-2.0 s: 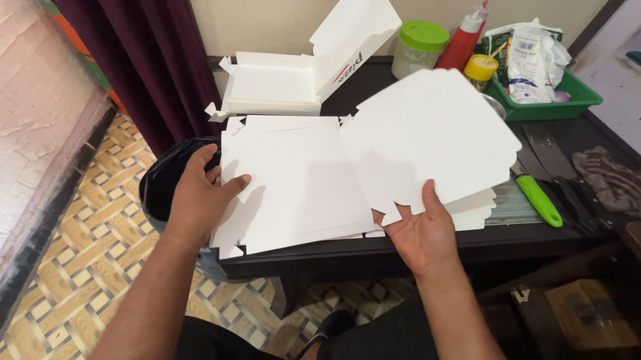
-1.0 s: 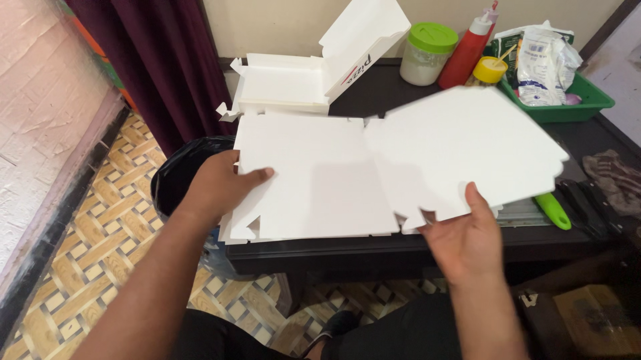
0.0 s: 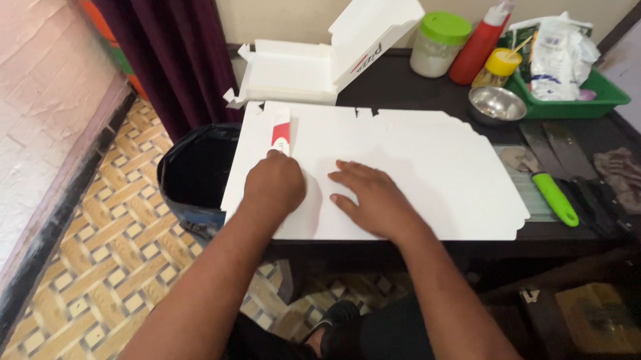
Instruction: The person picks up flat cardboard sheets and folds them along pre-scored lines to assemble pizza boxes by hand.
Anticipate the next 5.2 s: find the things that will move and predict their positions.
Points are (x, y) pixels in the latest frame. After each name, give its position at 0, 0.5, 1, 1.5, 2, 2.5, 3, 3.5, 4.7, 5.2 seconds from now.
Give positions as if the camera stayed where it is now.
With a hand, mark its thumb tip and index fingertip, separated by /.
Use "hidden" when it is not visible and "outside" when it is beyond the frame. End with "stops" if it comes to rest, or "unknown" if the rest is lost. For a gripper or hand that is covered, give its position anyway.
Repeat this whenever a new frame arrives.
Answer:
white cardboard pizza box blank: (386, 172) (382, 173) (381, 174) (381, 173) (381, 175) (377, 174) (374, 165) (373, 161) (378, 159) (372, 160)
left hand: (288, 177)/(283, 176) (289, 178)/(290, 171) (288, 185)/(291, 174) (289, 185)/(292, 174) (288, 185)/(293, 171) (278, 187)/(260, 147) (263, 173)/(246, 137) (301, 218)/(298, 207) (297, 199)/(294, 196) (296, 198)/(289, 197)
right hand: (335, 198)/(333, 177) (318, 161)/(310, 153) (292, 157)/(289, 152) (278, 145)/(275, 136) (310, 173)/(297, 163) (357, 229)/(352, 209) (369, 217)/(354, 196) (368, 214)/(360, 202) (366, 206)/(373, 154) (304, 213)/(309, 148)

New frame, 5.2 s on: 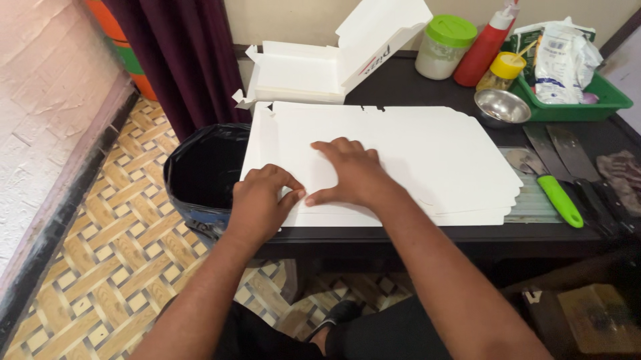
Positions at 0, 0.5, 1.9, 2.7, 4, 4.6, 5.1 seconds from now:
white cardboard pizza box blank: (379, 158) (377, 159) (377, 152) (337, 167) (337, 164) (340, 163) (304, 166)
left hand: (303, 194)/(296, 194) (301, 196)/(296, 195) (350, 183)/(345, 177) (336, 204)/(333, 194) (337, 208)/(333, 193) (339, 204)/(334, 192) (297, 210)/(299, 184)
right hand: (310, 210)/(315, 146) (333, 207)/(336, 151) (403, 211)/(411, 170) (372, 226)/(368, 205) (360, 197)/(380, 197) (370, 189)/(389, 195) (384, 212)/(378, 199)

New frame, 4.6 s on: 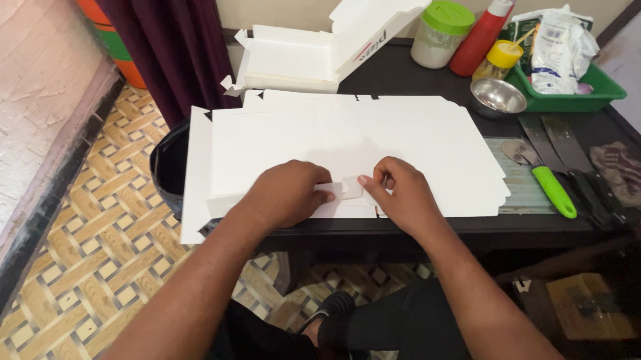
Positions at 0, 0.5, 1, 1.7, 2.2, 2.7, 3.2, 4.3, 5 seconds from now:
white cardboard pizza box blank: (329, 156) (292, 160) (285, 159) (288, 158) (286, 156) (285, 154) (287, 154) (286, 168) (282, 185)
left hand: (328, 198)/(323, 186) (285, 206)/(286, 178) (351, 211)/(341, 200) (348, 187)/(339, 173) (331, 182)/(336, 186) (330, 190)/(330, 179) (330, 188)/(329, 182) (334, 153)/(331, 139) (327, 140)/(323, 124)
right hand: (360, 182)/(380, 188) (375, 206)/(368, 193) (375, 208)/(370, 195) (388, 183)/(397, 177) (384, 185)/(391, 182) (342, 194)/(349, 192) (406, 184)/(414, 184) (421, 155)/(416, 123) (371, 149)/(370, 108)

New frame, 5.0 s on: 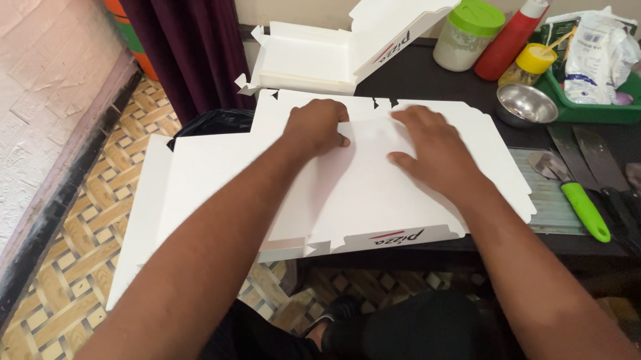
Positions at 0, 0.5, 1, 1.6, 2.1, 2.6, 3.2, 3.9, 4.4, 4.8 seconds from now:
left hand: (344, 146)/(342, 129) (338, 142)/(345, 142) (342, 176)/(346, 166) (340, 176)/(344, 166) (339, 175)/(334, 134) (335, 180)/(309, 149) (334, 181)/(292, 146) (335, 179)/(308, 156) (335, 178)/(309, 170) (331, 176)/(315, 160)
right hand: (392, 160)/(394, 115) (372, 162)/(363, 145) (368, 177)/(367, 149) (365, 181)/(367, 151) (357, 185)/(358, 151) stops

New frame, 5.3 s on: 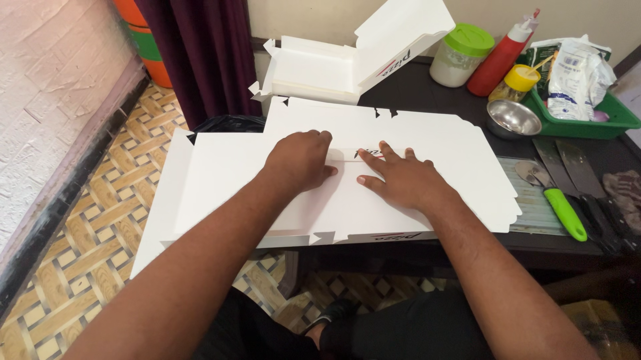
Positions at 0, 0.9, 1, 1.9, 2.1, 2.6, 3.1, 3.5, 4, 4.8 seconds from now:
white cardboard pizza box blank: (304, 188) (306, 190) (307, 190) (362, 200) (376, 190) (383, 188) (387, 190) stops
left hand: (332, 174)/(318, 153) (333, 179)/(326, 154) (333, 178)/(326, 148) (291, 150)/(288, 130) (315, 146)/(315, 129) (326, 157)/(327, 141) (327, 158)/(325, 164) (326, 173)/(325, 173) (323, 186)/(316, 165) (273, 160)/(259, 136)
right hand: (359, 181)/(362, 154) (395, 167)/(378, 144) (396, 168)/(377, 149) (451, 129)/(449, 131) (452, 123)/(448, 119) (363, 151)/(345, 131) (365, 155)/(357, 156) (363, 165)/(347, 149) (355, 175)/(325, 160) (316, 208)/(322, 161)

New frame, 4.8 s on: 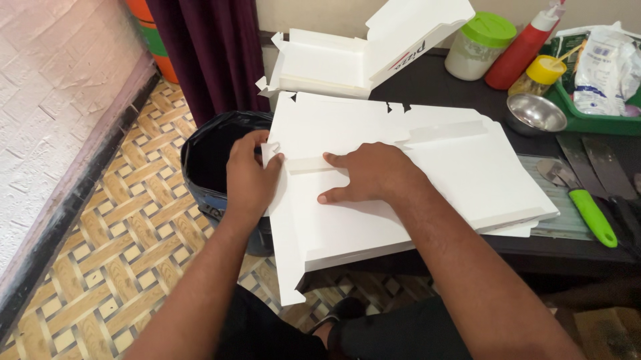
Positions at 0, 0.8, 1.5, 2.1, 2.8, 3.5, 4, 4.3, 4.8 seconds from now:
left hand: (280, 157)/(266, 133) (273, 173)/(267, 129) (272, 170)/(273, 156) (279, 177)/(274, 173) (270, 175)/(272, 167) (268, 178)/(270, 159) stops
right hand: (324, 207)/(331, 158) (324, 209)/(330, 159) (324, 209)/(330, 159) (323, 207)/(330, 158) (323, 206)/(329, 157) (321, 207)/(329, 158) (320, 206)/(330, 157) (319, 208)/(329, 160) (321, 194)/(337, 157)

